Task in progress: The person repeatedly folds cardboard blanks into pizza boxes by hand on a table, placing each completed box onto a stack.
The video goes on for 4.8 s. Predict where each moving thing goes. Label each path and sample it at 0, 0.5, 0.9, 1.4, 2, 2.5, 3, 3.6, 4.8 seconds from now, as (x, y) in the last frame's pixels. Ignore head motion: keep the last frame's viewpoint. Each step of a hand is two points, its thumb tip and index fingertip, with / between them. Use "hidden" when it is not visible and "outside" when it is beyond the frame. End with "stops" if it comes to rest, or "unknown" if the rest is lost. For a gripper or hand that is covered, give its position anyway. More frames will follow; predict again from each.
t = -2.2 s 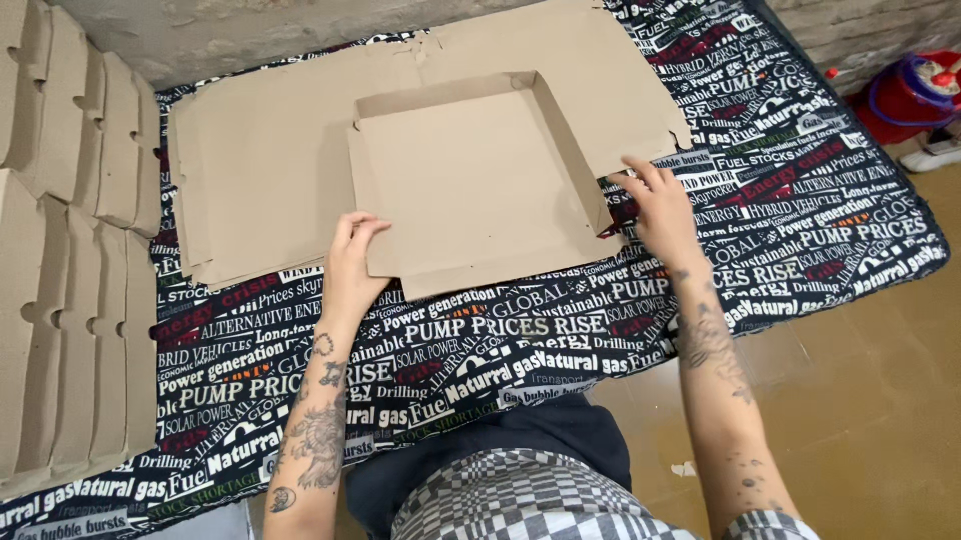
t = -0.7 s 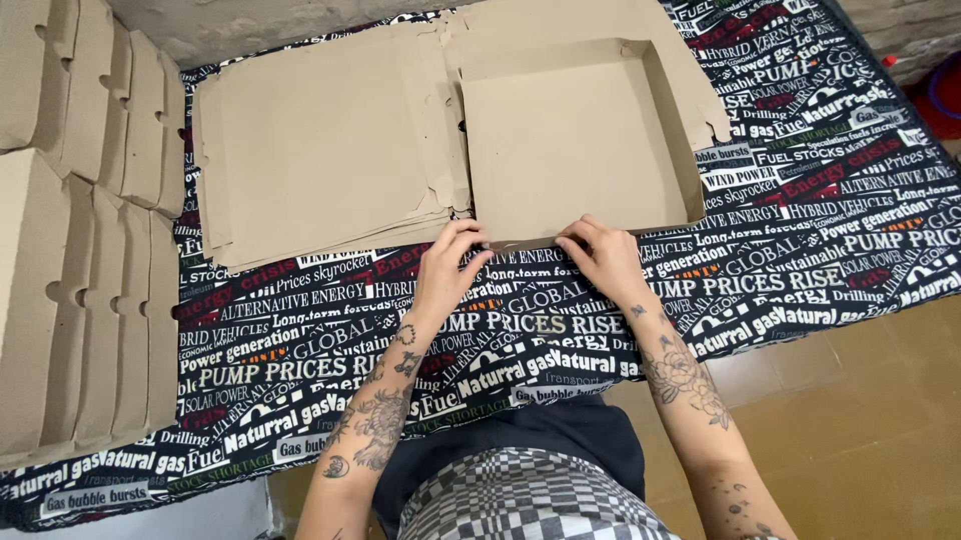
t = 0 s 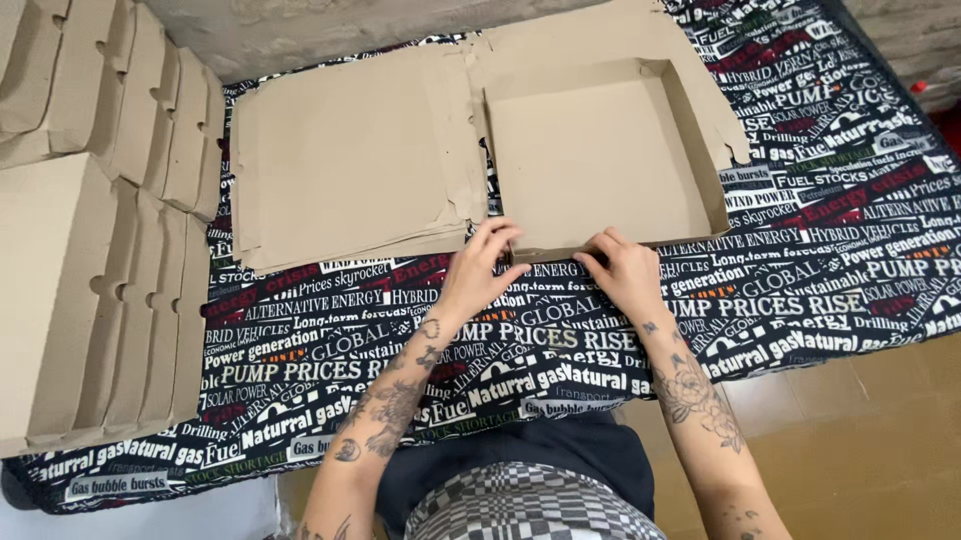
cardboard pizza box base: (601, 160) (623, 146) (621, 148) (620, 145) (620, 145) (623, 138) (677, 126) stops
cardboard pizza box lid: (360, 153) (360, 153) (360, 153) (356, 156) (351, 153) (262, 98) (341, 135) (294, 262) (239, 259)
left hand: (523, 259)/(515, 236) (429, 232)/(426, 186) (422, 222)/(429, 197) (419, 211)/(433, 183) (410, 199)/(431, 180) (230, 154)/(239, 138) (302, 152)/(263, 153) (358, 330)/(368, 313) (320, 253)/(308, 230)
right hand: (578, 257)/(583, 251) (605, 241)/(614, 229) (613, 239)/(620, 210) (755, 218)/(713, 181) (794, 229)/(722, 173) (582, 241)/(581, 229) (550, 255)/(548, 216) (511, 280)/(516, 276) (538, 321)/(526, 287)

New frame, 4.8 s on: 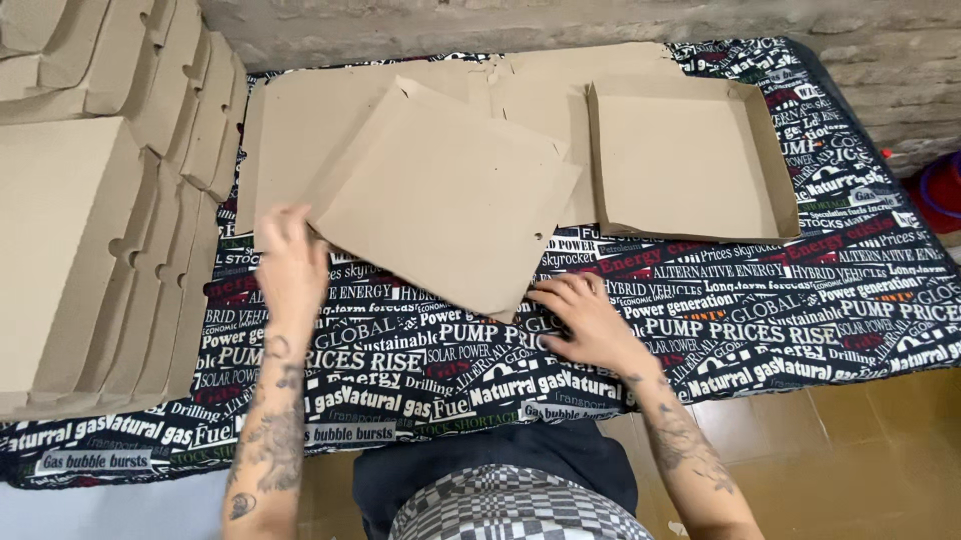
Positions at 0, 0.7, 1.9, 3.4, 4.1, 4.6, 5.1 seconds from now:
cardboard pizza box lid: (446, 195) (445, 180) (462, 189) (458, 207) (464, 199) (481, 205) (829, 182)
left hand: (334, 246)/(325, 222) (452, 317)/(457, 316) (461, 313)/(458, 278) (402, 318)/(398, 323) (428, 315)/(422, 320) (454, 327)/(448, 329) (617, 340)/(618, 299)
right hand: (541, 332)/(532, 298) (500, 252)/(500, 249) (576, 247)/(544, 229) (485, 290)/(487, 290) (452, 310)/(455, 308) (507, 327)/(539, 307) (633, 325)/(633, 332)

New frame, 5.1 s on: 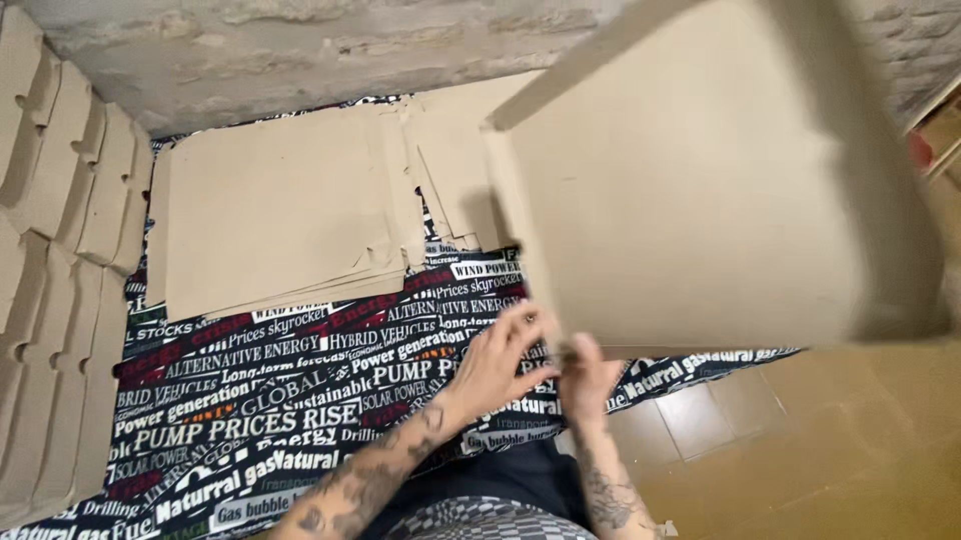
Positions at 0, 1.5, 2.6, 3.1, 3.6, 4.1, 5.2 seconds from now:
cardboard pizza box lid: (706, 187) (600, 163) (599, 227) (602, 226) (583, 232) (664, 224) outside
left hand: (552, 361)/(545, 320) (508, 277)/(492, 282) (501, 298)/(504, 246) (506, 301)/(504, 246) (524, 251)/(489, 216) (585, 362)/(538, 262) outside
right hand: (571, 341)/(572, 349) (695, 214)/(690, 180) (722, 306)/(696, 293) (687, 316)/(684, 309) (658, 280)/(666, 286) (731, 256)/(707, 258) (605, 321)/(630, 289)

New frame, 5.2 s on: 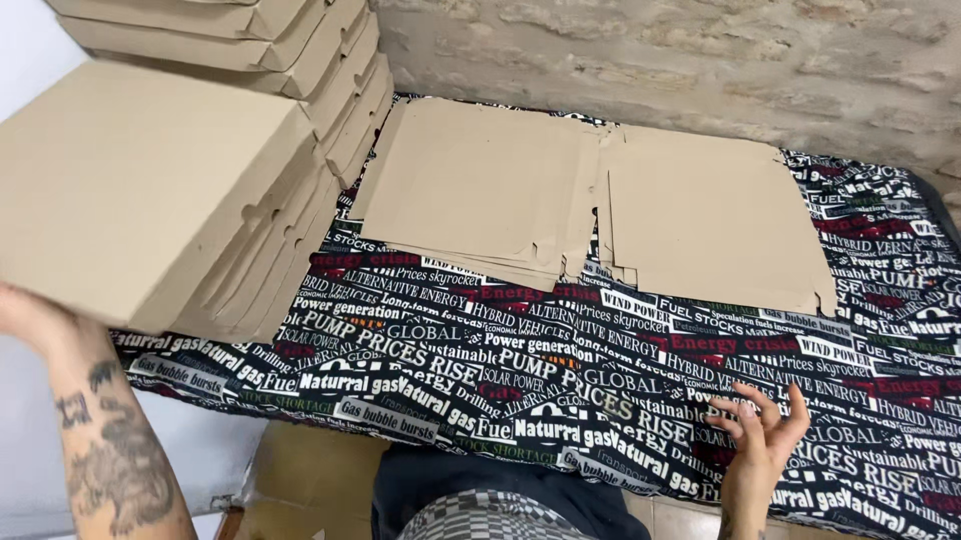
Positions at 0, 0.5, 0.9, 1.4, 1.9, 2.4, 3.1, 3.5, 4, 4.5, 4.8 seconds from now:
cardboard pizza box lid: (143, 183) (164, 168) (261, 132) (149, 162) (259, 123) hidden hidden hidden hidden hidden hidden
cardboard pizza box base: (713, 214) (713, 214) (713, 214) (713, 214) (713, 214) (739, 221) (824, 134) (732, 109) (674, 257) (713, 255) (728, 265)
left hand: (14, 284)/(7, 257) (212, 263)/(141, 254) unknown
right hand: (749, 403)/(791, 383) (754, 406)/(809, 392) (679, 355)/(708, 323) (664, 297)/(684, 276) (701, 298)/(697, 285) (710, 308)/(704, 306) (681, 308)/(683, 289) (797, 287)/(796, 269) (738, 312)/(787, 302) (732, 357)/(734, 317) (724, 355)/(717, 351)

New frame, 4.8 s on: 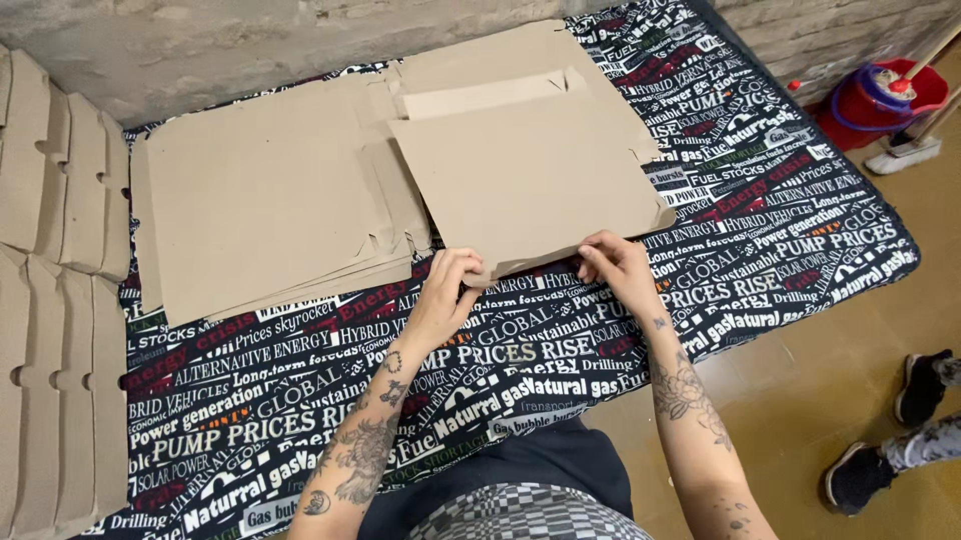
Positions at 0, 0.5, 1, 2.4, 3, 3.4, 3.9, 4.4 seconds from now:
cardboard pizza box base: (529, 177) (549, 184) (544, 182) (558, 201) (560, 204) (539, 210) (546, 212) (576, 206)
left hand: (485, 285)/(485, 276) (470, 268)/(465, 273) (401, 198)/(398, 194) (463, 279)/(465, 281) (468, 263)/(463, 241) (519, 345)/(515, 334) (493, 326)/(486, 328) (441, 273)/(427, 247)
right hand: (580, 250)/(574, 249) (569, 269)/(563, 274) (588, 310)/(573, 276) (547, 288)/(546, 291) (599, 323)/(599, 322) (568, 357)/(549, 315) (543, 311)/(547, 311) (553, 307)/(545, 304)

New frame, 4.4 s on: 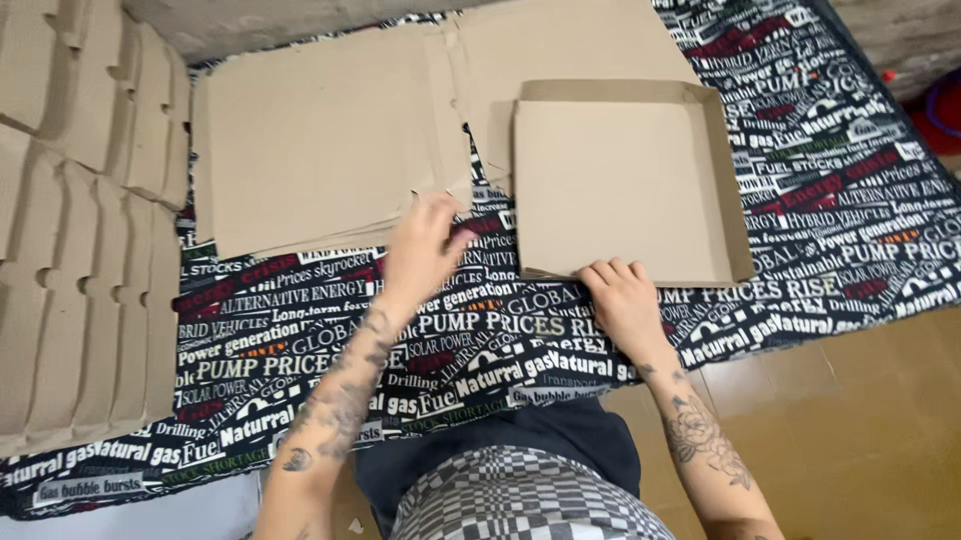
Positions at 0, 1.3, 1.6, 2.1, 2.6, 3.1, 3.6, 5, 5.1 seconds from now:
cardboard pizza box base: (628, 183) (736, 111) stops
cardboard pizza box lid: (326, 138) (162, 15) (402, 140) (468, 224) (455, 177) (471, 161) (494, 181) (470, 193) (471, 193)
left hand: (480, 238)/(469, 210) (66, 114)/(12, 117) (289, 143)/(241, 144) (366, 160)/(356, 141) (426, 321)/(433, 306) (414, 289)/(407, 286) (392, 248)/(378, 211) (433, 321)/(432, 324) (422, 316)/(422, 320)
right hand: (589, 285)/(581, 282) (740, 206)/(733, 182) (640, 224)/(654, 166) (582, 250)/(576, 250) (520, 247)/(523, 246) (509, 259)/(506, 258) (606, 268)/(585, 234) (527, 274)/(533, 274) (522, 280)/(526, 281)

